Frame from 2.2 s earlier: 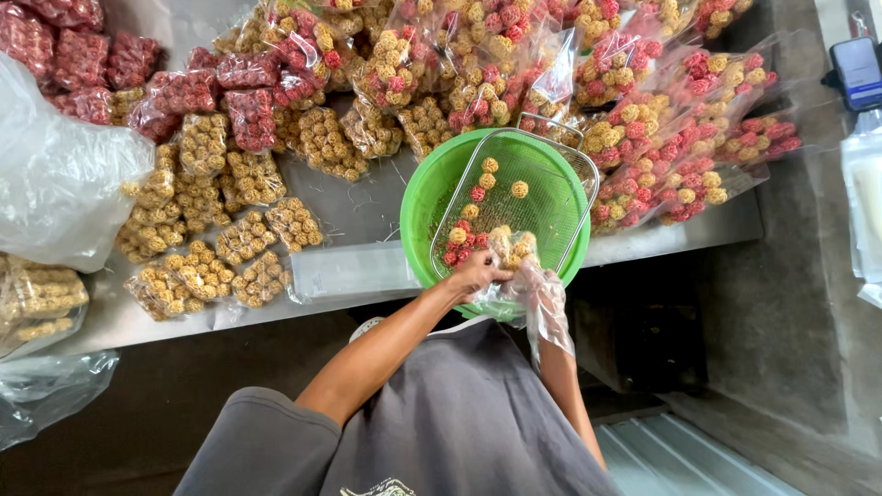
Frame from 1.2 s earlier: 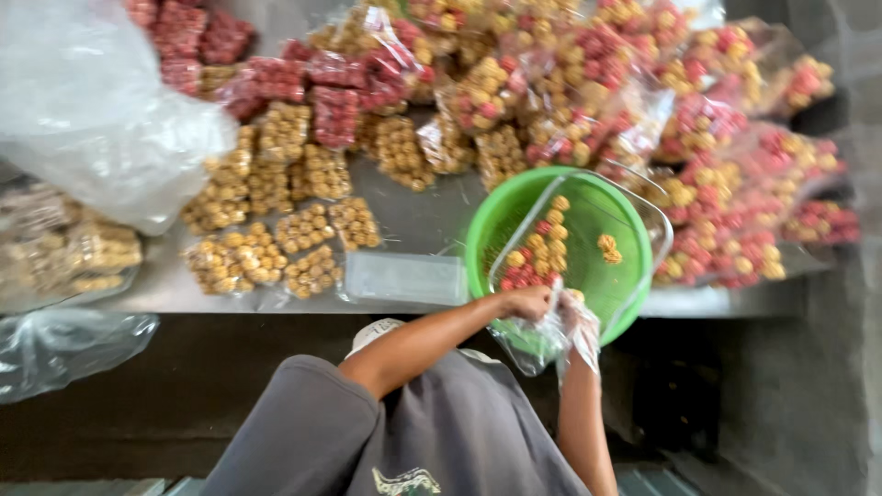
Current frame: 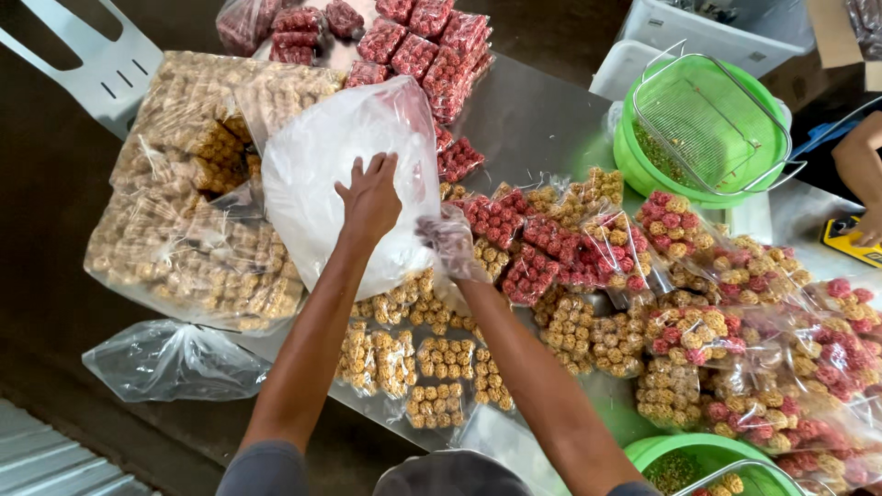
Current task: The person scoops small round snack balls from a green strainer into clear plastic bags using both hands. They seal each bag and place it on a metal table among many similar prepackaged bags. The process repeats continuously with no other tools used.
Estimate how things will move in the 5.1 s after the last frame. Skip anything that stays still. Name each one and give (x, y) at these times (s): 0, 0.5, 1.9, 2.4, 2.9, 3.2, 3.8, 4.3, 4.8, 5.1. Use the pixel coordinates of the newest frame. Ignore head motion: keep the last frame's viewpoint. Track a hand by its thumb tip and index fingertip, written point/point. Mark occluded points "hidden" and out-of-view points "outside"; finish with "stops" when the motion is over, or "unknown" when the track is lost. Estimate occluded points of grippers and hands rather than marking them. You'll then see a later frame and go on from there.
large translucent white plastic bag: (351, 186) (369, 199) (346, 184) stops
small packet of yellow snack balls: (491, 379) hidden (603, 425) (735, 494) outside outside outside outside outside outside
small packet of red snack balls: (529, 274) (529, 274) (573, 279) (637, 413) outside hidden hidden hidden outside outside
left hand: (383, 193)/(392, 157) (371, 180)/(359, 159) (553, 288)/(550, 265) (666, 405)/(665, 377) outside outside outside outside outside outside
right hand: (416, 221)/(412, 225) (448, 282)/(440, 268) (609, 437)/(625, 427) outside/(737, 487) outside outside outside outside outside outside

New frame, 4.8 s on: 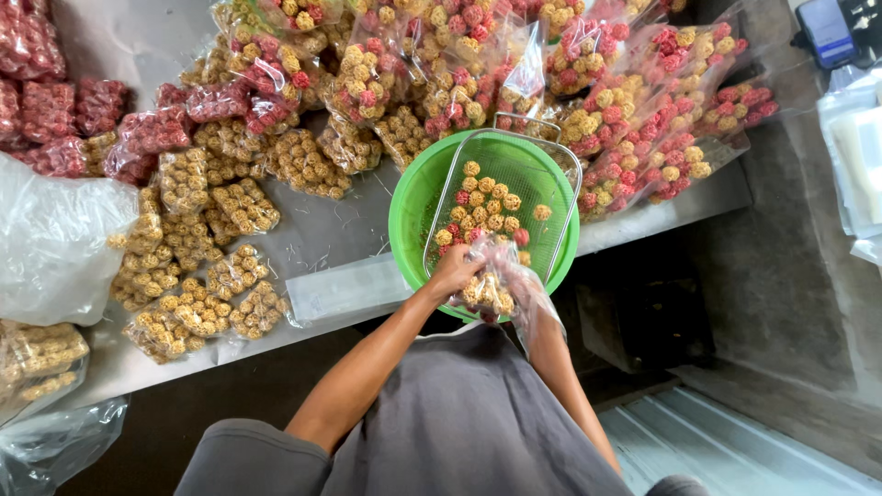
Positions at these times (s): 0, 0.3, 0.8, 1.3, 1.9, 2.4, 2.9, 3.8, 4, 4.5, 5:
wire mesh strainer basket: (506, 209) (506, 209) (499, 221) (505, 222) (484, 222) stops
small packet of yellow snack balls: (489, 285) (487, 304) (301, 209) stops
small packet of red snack balls: (491, 314) (468, 323) (329, 219) stops
clear plastic snack bag: hidden hidden hidden (348, 290) (321, 286) (464, 251) (477, 259) (500, 277) (495, 271) (484, 226) (486, 203)
left hand: (485, 265)/(483, 264) (484, 281)/(481, 275) (304, 259)/(311, 278) (302, 305)/(299, 318) (316, 263)/(320, 256) (433, 243)/(441, 230) (458, 247)/(468, 232) (467, 261)/(483, 254) (472, 262)/(479, 247) (463, 234)/(466, 229) (468, 233)/(475, 195)
right hand: (497, 259)/(492, 264) (511, 255)/(505, 264) (513, 266)/(511, 266) (523, 284)/(538, 286) (470, 288)/(482, 281) (498, 283)/(468, 246) (499, 262)/(490, 247) (492, 237)/(504, 222) (480, 243)/(494, 223) (517, 232)/(515, 232) (507, 222)/(506, 229)

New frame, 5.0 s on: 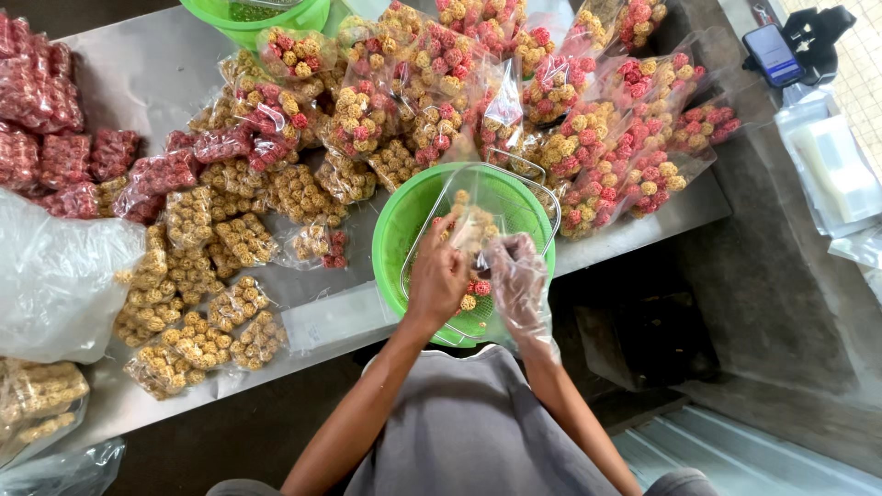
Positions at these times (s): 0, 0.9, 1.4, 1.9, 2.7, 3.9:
clear plastic snack bag: (473, 227) (495, 272) (427, 260) (426, 269) (449, 262) (424, 264)
left hand: (457, 255)/(461, 220) (519, 340)/(536, 307) (399, 287)/(397, 239) (401, 296)/(397, 246) (440, 303)/(427, 241) (432, 292)/(390, 263)
right hand: (492, 243)/(492, 250) (465, 267)/(469, 265) (486, 221)/(480, 217) (450, 303)/(448, 264) (503, 242)/(484, 229) (474, 232)/(469, 232)

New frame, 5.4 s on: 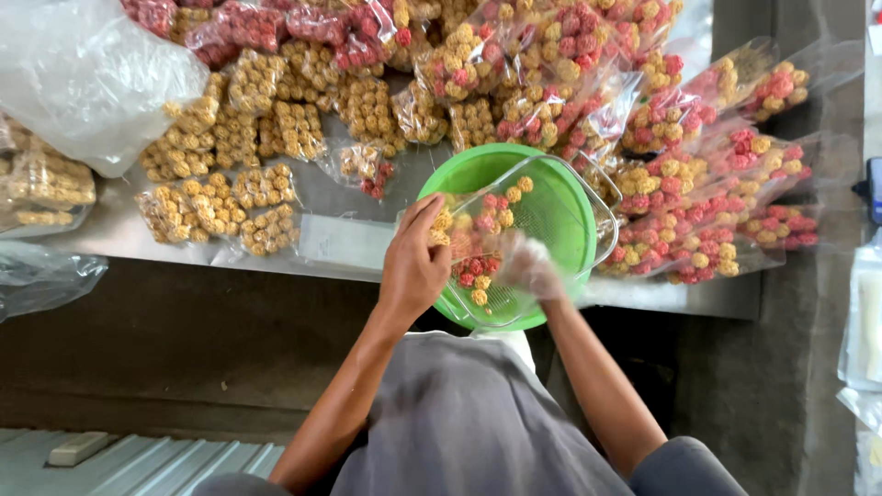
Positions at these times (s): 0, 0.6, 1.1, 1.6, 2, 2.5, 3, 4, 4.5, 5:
wire mesh strainer basket: (524, 241) (524, 241) (524, 241) (524, 241) (524, 241) (524, 241) (524, 241) (524, 241) (508, 232) (501, 227)
clear plastic snack bag: (462, 231) (456, 206) (488, 229) (473, 222) (455, 224) (460, 216) (446, 199) (458, 212) (452, 200) (468, 204)
left hand: (440, 238)/(436, 195) (432, 236)/(432, 184) (476, 259)/(477, 198) (452, 252)/(453, 200) (426, 257)/(425, 205) (458, 253)/(437, 190) (430, 220)/(429, 165) (435, 228)/(437, 179) (427, 215)/(430, 161) (444, 221)/(449, 167)
right hand: (498, 261)/(487, 228) (440, 250)/(441, 213) (523, 236)/(522, 226) (539, 185)/(537, 189) (480, 221)/(491, 185) (507, 212)/(509, 201) (467, 175)/(467, 182) (489, 239)/(505, 209) (578, 253)/(580, 258) (512, 252)/(548, 200)

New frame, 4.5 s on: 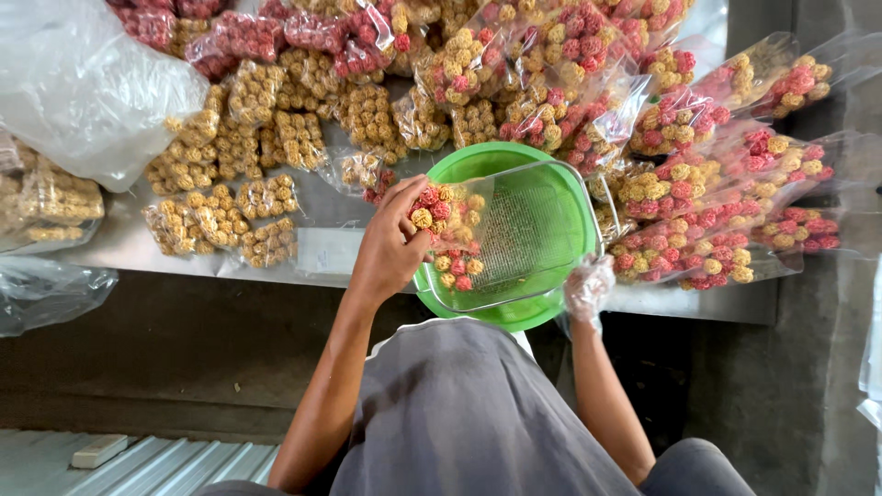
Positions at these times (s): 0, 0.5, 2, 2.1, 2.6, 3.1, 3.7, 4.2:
clear plastic snack bag: (448, 214) (464, 218) (465, 218) (456, 217) (405, 191) (450, 215) (456, 220) (409, 194)
left hand: (422, 230)/(425, 174) (439, 236)/(444, 180) (462, 249)/(459, 191) (454, 251)/(453, 191) (403, 218)/(389, 153) (429, 244)/(422, 181) (453, 250)/(442, 191) (396, 223)/(375, 154)
right hand: (581, 259)/(583, 264) (513, 260)/(550, 207) (462, 210)/(474, 191) (467, 212)/(473, 198) (452, 239)/(438, 197) (439, 223)/(445, 190) (467, 208)/(464, 178) (440, 200)/(434, 185)

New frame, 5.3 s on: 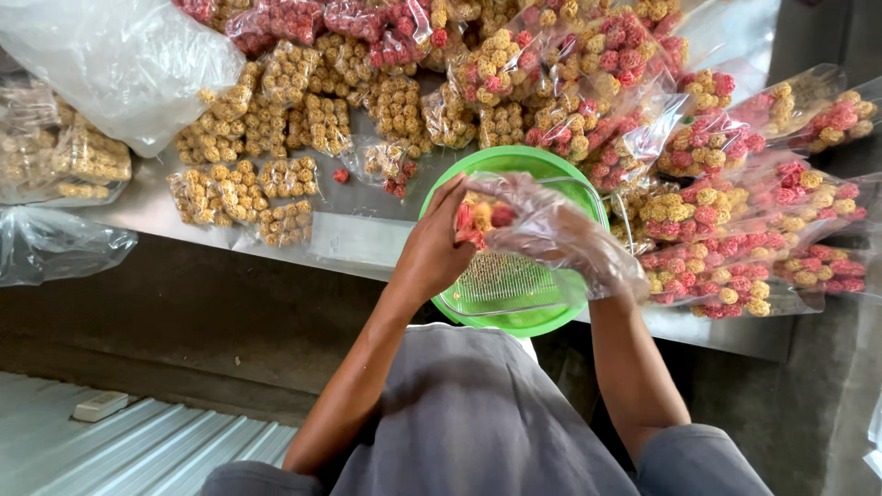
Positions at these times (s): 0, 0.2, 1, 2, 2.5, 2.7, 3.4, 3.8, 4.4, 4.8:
small packet of yellow snack balls: (382, 160) (382, 160) (382, 160) (382, 160) (382, 160) (382, 160) (382, 160) (382, 160) (382, 162) (446, 168)
small packet of red snack balls: (401, 179) (401, 179) (401, 179) (401, 179) (401, 179) (401, 179) (401, 179) (401, 179) (381, 191) (428, 192)
clear plastic snack bag: (482, 218) (467, 208) (382, 220) (310, 213) (329, 217) (363, 217) outside (732, 35) (715, 40) (715, 40)
single red snack ball: (342, 175) (342, 175) (342, 175) (322, 161) hidden hidden hidden hidden hidden hidden
left hand: (471, 237)/(466, 175) (446, 233)/(434, 167) (373, 240)/(354, 187) (322, 257)/(301, 220) (335, 245)/(316, 212) (388, 215)/(374, 176) (438, 224)/(427, 202) (360, 211)/(349, 212) (362, 164)/(361, 168) (420, 169)/(423, 165)
right hand: (485, 238)/(469, 181) (535, 172)/(539, 156) (451, 240)/(440, 221) (315, 162)/(307, 160) (328, 222)/(323, 199) (403, 254)/(397, 235) (859, 29)/(872, 33) (736, 66)/(762, 67) (742, 71)/(771, 75) (528, 186)/(518, 170)

